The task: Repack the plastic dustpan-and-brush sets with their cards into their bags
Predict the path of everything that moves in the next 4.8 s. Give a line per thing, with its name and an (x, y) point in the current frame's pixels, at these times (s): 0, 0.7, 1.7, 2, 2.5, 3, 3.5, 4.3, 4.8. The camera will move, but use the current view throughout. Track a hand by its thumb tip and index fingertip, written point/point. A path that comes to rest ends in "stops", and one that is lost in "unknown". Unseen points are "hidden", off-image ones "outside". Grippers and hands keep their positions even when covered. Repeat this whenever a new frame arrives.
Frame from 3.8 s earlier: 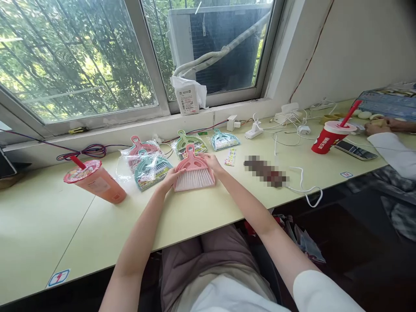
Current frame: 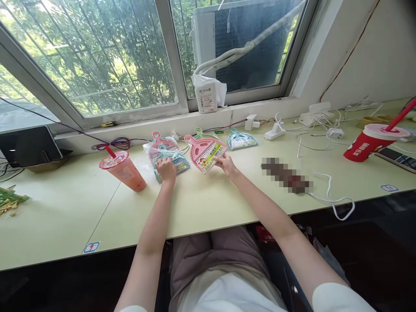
pink dustpan-and-brush set: (205, 152) (207, 150) (200, 161) (205, 154) (196, 154) (196, 153) (199, 157) (203, 150) (201, 151)
colourful printed card: (212, 157) (214, 154) (206, 162) (211, 157) (203, 157) (204, 158) (205, 160) (212, 153) (212, 155)
clear plastic bag: (161, 156) (163, 153) (168, 150) (168, 151) (176, 144) (188, 146) (193, 150) (200, 146) (202, 148)
left hand: (174, 160)/(175, 158) (177, 159)/(174, 156) (174, 157)/(175, 153) (173, 156)/(174, 152) (177, 158)/(167, 147) (181, 150)/(172, 143) (188, 153)/(183, 149) (195, 155)/(192, 149) (198, 155)/(192, 149)

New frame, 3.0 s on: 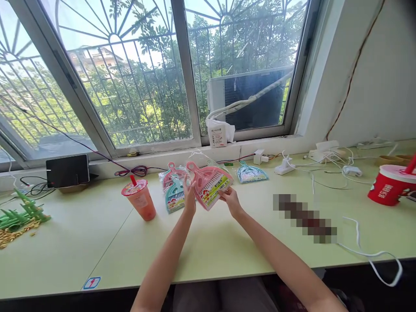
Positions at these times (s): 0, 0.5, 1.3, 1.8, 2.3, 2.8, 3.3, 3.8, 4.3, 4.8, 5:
pink dustpan-and-brush set: (208, 184) (211, 187) (214, 181) (213, 182) (217, 185) (212, 183) (211, 183) (211, 182) (212, 182) stops
colourful printed card: (215, 190) (216, 192) (224, 185) (223, 186) (228, 189) (220, 187) stops
clear plastic bag: (202, 177) (205, 181) (212, 178) (214, 180) stops
left hand: (195, 181)/(187, 173) (201, 183)/(196, 179) (207, 185)/(204, 180) (210, 186)/(204, 179) (221, 195)/(211, 182) (215, 190)/(207, 181) stops
right hand: (217, 190)/(219, 187) (219, 190)/(221, 186) (223, 191)/(225, 185) (224, 189)/(226, 180) (229, 188)/(240, 180) (217, 191)/(219, 181) (218, 188)/(215, 181) (217, 193)/(217, 182) (219, 190)/(218, 181) (223, 187)/(223, 176) (224, 186)/(231, 174)

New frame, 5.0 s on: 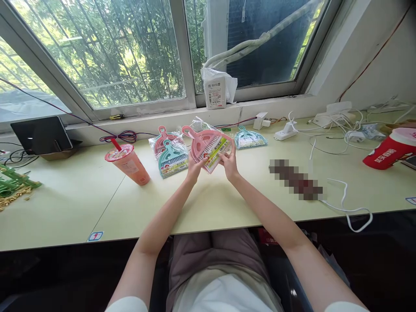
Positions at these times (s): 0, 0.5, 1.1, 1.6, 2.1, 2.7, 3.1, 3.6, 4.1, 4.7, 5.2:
pink dustpan-and-brush set: (209, 147) (212, 144) (204, 147) (212, 154) (210, 154) (204, 152) (171, 163) (171, 155) stops
colourful printed card: (216, 153) (218, 148) (211, 151) (219, 160) (216, 162) (205, 161) (171, 171) (174, 162) stops
clear plastic bag: (209, 146) (212, 144) (206, 148) (215, 155) (212, 154) (203, 152) (169, 163) (170, 155) (174, 157) stops
left hand: (208, 158)/(198, 146) (220, 167)/(223, 160) (199, 157)/(198, 151) (201, 162)/(201, 160) (205, 166)/(204, 161) (199, 163)/(181, 150) (164, 174)/(159, 174) (167, 167)/(157, 162) (190, 163)/(191, 159) (186, 160)/(186, 160) (199, 170)/(202, 169)
right hand: (219, 152)/(228, 139) (222, 151)/(230, 138) (225, 145)/(232, 132) (224, 150)/(226, 150) (224, 154)/(226, 146) (220, 157)/(222, 150) (190, 166)/(192, 160) (191, 162)/(189, 150) (190, 159)/(187, 150) (225, 147)/(222, 136) (237, 150)/(241, 143)

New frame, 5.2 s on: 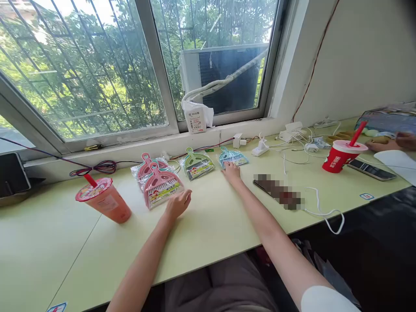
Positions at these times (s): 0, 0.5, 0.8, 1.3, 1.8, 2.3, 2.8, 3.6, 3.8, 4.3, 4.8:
light teal dustpan: (233, 158) (239, 164) (242, 161) (189, 167) (188, 173) (195, 174) (201, 173) (214, 164) (213, 166) (200, 174) (198, 178)
teal brush with blue bristles: (232, 156) (238, 162) (241, 160) (187, 166) (186, 172) (193, 173) (200, 171) (212, 162) (211, 164) (199, 171) (198, 177)
colourful printed card: (236, 161) (243, 167) (246, 164) (199, 168) (194, 179) (206, 182) (214, 176) (224, 169) (223, 170) (214, 175) (235, 185)
clear plastic bag: (233, 157) (239, 163) (242, 161) (188, 166) (187, 171) (191, 172) (183, 170) (159, 170) (157, 173) stops
left hand: (189, 195)/(192, 194) (186, 192)/(188, 190) (186, 192)/(187, 190) (185, 173)/(184, 172) (180, 177)/(178, 174) (184, 178)/(188, 177) (180, 174)/(182, 177) (154, 176)/(160, 173) (163, 173)/(175, 173) (193, 178)/(192, 178) (190, 178)/(190, 182)
right hand: (223, 169)/(226, 163) (233, 175)/(232, 173) (241, 168)/(238, 167) (202, 189)/(192, 186) (209, 180)/(206, 177) (206, 178)/(209, 178) (212, 173)/(213, 170) (223, 168)/(225, 166) (223, 169)/(224, 166) (215, 170)/(215, 170) (231, 166)/(229, 161)

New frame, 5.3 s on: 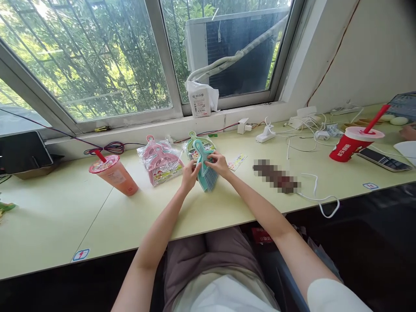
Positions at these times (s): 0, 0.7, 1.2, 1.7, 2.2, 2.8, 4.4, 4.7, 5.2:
light teal dustpan: (204, 168) (201, 180) (200, 184) (200, 184) (199, 173) (207, 174) (204, 168) stops
teal brush with blue bristles: (206, 167) (225, 168) (225, 178) (227, 177) (208, 171) (206, 173) (204, 167) stops
colourful printed card: (237, 162) (237, 162) (237, 162) (237, 162) (237, 162) (237, 162) (233, 168) (236, 167) (228, 153)
left hand: (203, 164)/(202, 166) (193, 167)/(183, 174) (190, 168)/(189, 175) (194, 173)/(190, 177) (191, 163)/(192, 166) (202, 169)/(202, 171) (197, 166)/(196, 167) stops
right hand: (204, 161)/(206, 161) (219, 156)/(223, 159) (220, 164)/(223, 165) (223, 169)/(223, 167) (210, 160)/(211, 159) (207, 163)/(208, 157) (233, 160)/(232, 158) (233, 161)/(234, 159) (227, 145)/(231, 142)

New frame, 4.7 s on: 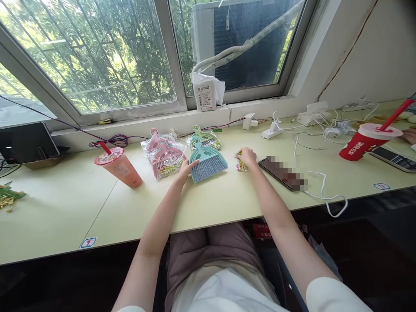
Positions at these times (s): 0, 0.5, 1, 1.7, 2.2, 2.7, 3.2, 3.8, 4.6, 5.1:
light teal dustpan: (207, 162) (207, 161) (205, 159) (205, 157) (207, 158) (206, 158) (204, 156) (201, 153) (205, 153) (207, 153)
teal brush with blue bristles: (207, 161) (207, 160) (205, 158) (205, 156) (206, 157) (206, 156) (204, 154) (200, 151) (204, 151) (206, 153)
colourful printed card: (241, 162) (234, 148) (211, 163) (217, 154) (210, 162) (210, 163) (210, 160) (203, 156) (210, 153) (210, 154)
left hand: (200, 160)/(199, 161) (200, 160)/(199, 160) (202, 158)/(200, 156) (200, 156)/(197, 155) (204, 162)/(199, 156) (205, 163)/(199, 157) (204, 162)/(196, 154) (198, 157)/(194, 153) (177, 160)/(180, 155) (171, 158)/(176, 155)
right hand: (237, 156)/(238, 154) (232, 139)/(237, 136) (211, 154)/(215, 154) (213, 149)/(215, 153) (211, 155)/(215, 153) (213, 155)/(216, 154) (221, 149)/(226, 149) (208, 157)/(213, 155) (211, 155)/(215, 152) (212, 155)/(215, 151)

